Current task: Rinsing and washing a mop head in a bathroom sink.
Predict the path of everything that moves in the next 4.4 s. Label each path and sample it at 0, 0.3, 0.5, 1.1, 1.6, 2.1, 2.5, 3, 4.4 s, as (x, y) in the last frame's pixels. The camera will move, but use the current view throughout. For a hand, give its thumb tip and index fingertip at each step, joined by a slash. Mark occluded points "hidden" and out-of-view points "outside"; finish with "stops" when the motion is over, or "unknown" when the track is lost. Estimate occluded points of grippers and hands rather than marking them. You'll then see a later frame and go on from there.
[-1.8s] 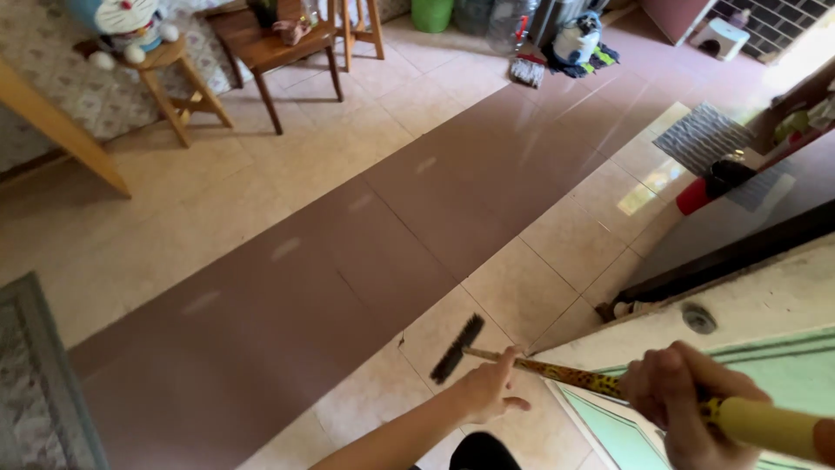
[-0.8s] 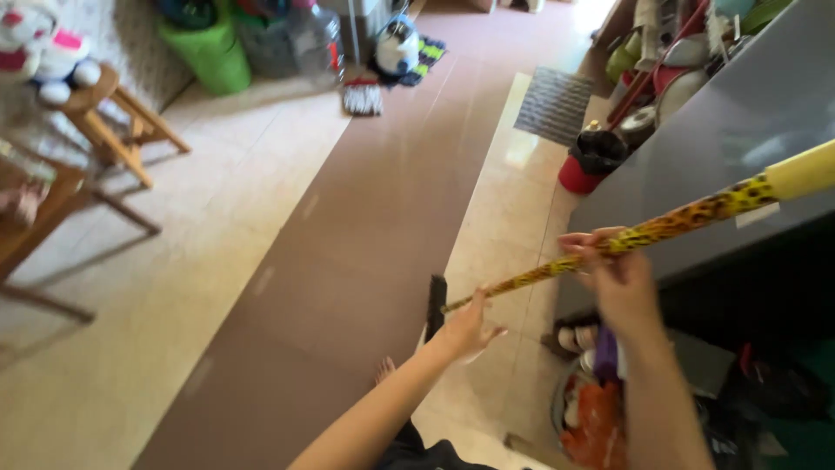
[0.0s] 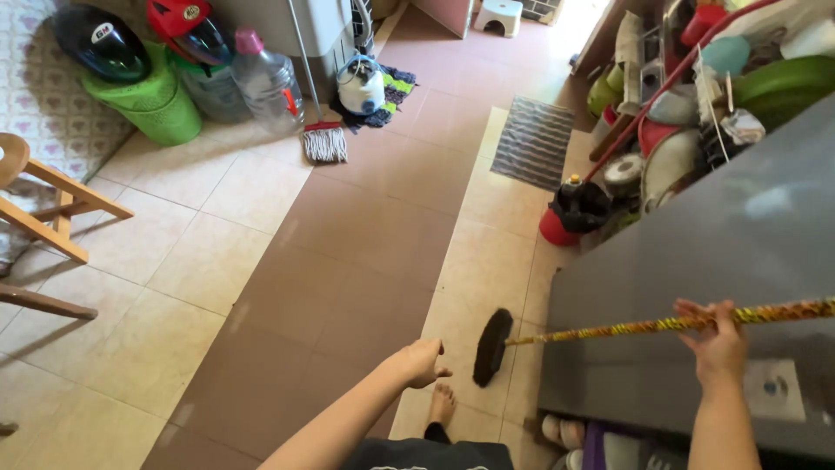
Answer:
broom with yellow leopard-print handle: (639, 328) (644, 309) (625, 318) (497, 275) hidden hidden hidden hidden hidden
string mop with red head and gray handle: (309, 76) (309, 76) (309, 76) (309, 76) (309, 76) (309, 76) (309, 76) (273, 126) (419, 97)
left hand: (449, 374)/(437, 351) (472, 352)/(458, 333) (459, 328)/(443, 312) (375, 234)/(360, 230) (336, 105)/(327, 105) (292, 26)/(283, 33) outside (276, 13)/(271, 25) unknown
right hand: (728, 299)/(706, 310) (721, 280)/(711, 284) (642, 301)/(652, 318) (484, 220)/(479, 231) (431, 133)/(426, 143) (418, 54)/(414, 68) (420, 37)/(418, 50) (411, 25)/(408, 38) outside

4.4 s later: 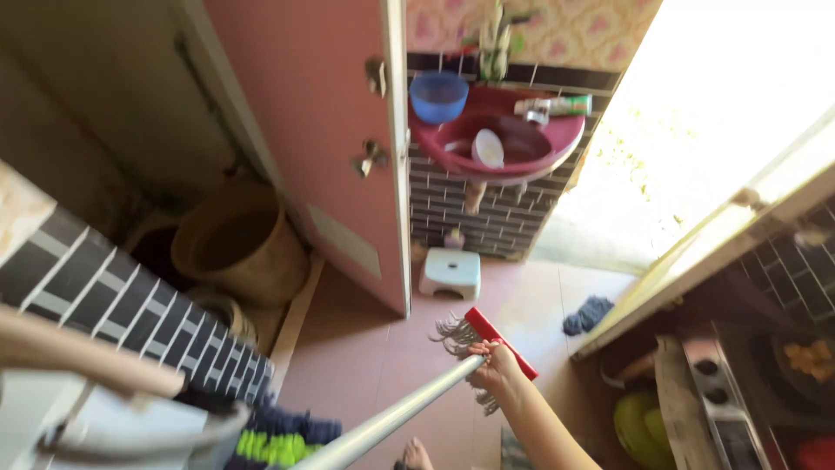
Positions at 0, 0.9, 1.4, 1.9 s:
string mop with red head and gray handle: (424, 396) (425, 245) (425, 270) (435, 225)
small white plastic scoop: (488, 149) (488, 149) (460, 170) (459, 177)
right hand: (481, 343)/(486, 345) (479, 177)/(478, 183) (466, 183)/(467, 186) (467, 188)/(475, 187)

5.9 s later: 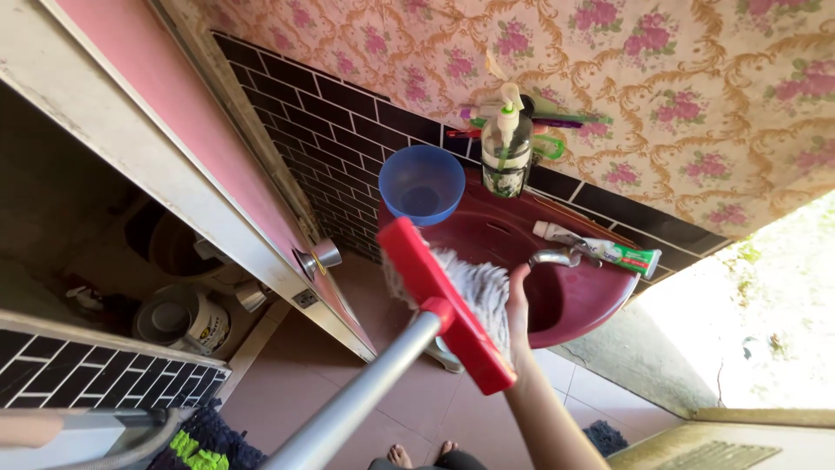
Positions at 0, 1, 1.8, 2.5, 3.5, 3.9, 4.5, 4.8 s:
string mop with red head and gray handle: hidden (405, 320) (387, 311) (393, 308) (407, 319) (404, 319) (396, 315) (396, 314)
right hand: (528, 264)/(461, 266) (456, 256)/(455, 268) (492, 299)/(485, 267) (481, 282)/(480, 250) (518, 55)/(480, 113) (474, 89)/(507, 111) (487, 121)/(507, 152) (487, 276)/(476, 261)

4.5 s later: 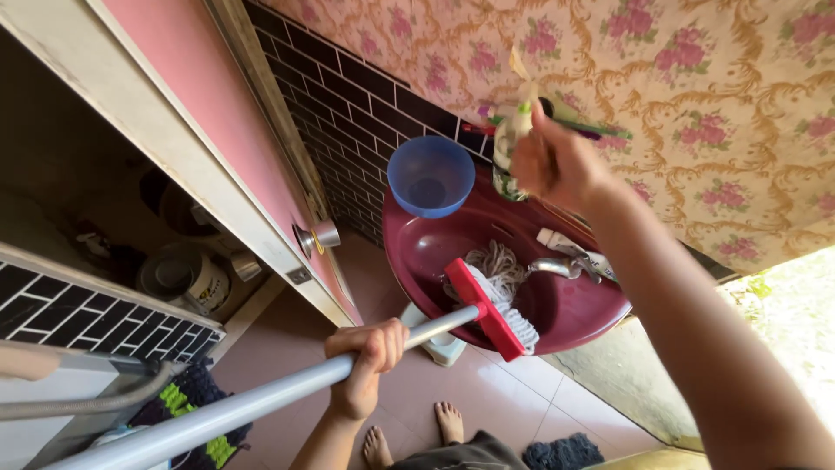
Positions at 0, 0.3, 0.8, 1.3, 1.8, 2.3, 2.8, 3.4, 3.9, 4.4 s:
string mop with red head and gray handle: (415, 338) (414, 336) (418, 334) (419, 336) (420, 338) (403, 331) (399, 315) (411, 322) stops
left hand: (377, 340)/(370, 370) (362, 348)/(354, 376) (371, 348)/(365, 377) (388, 361)/(380, 382) (399, 377)/(380, 388) (299, 372)/(323, 386) (321, 356)/(322, 376) (373, 380)/(353, 393) (383, 366)/(357, 378) (389, 420)/(351, 417)
right hand: (521, 130)/(539, 166) (491, 284)/(481, 268) (486, 287)/(490, 280) (485, 287)/(483, 261) (474, 300)/(476, 270) (490, 311)/(494, 273) (487, 287)/(462, 261) (479, 293)/(476, 262) (473, 303)/(487, 271) (459, 290)/(476, 270)

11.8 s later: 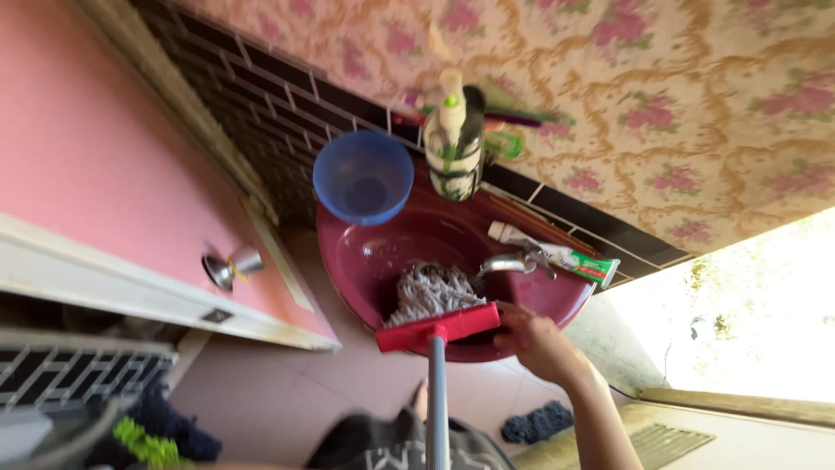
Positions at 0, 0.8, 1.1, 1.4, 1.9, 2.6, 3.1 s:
string mop with red head and gray handle: (437, 372) (443, 368) (450, 367) (449, 369) (452, 368) (459, 367) (466, 371)
left hand: outside (460, 260)/(435, 276) (471, 263)/(452, 274) (456, 259)/(420, 269) (462, 259)/(456, 279) (493, 315)/(488, 301) (492, 316)/(473, 304)
right hand: (498, 350)/(487, 317) (475, 296)/(474, 284) (459, 276)/(469, 269) (467, 271)/(461, 275) (472, 280)/(460, 279) (485, 260)/(467, 272) (471, 279)/(471, 279)

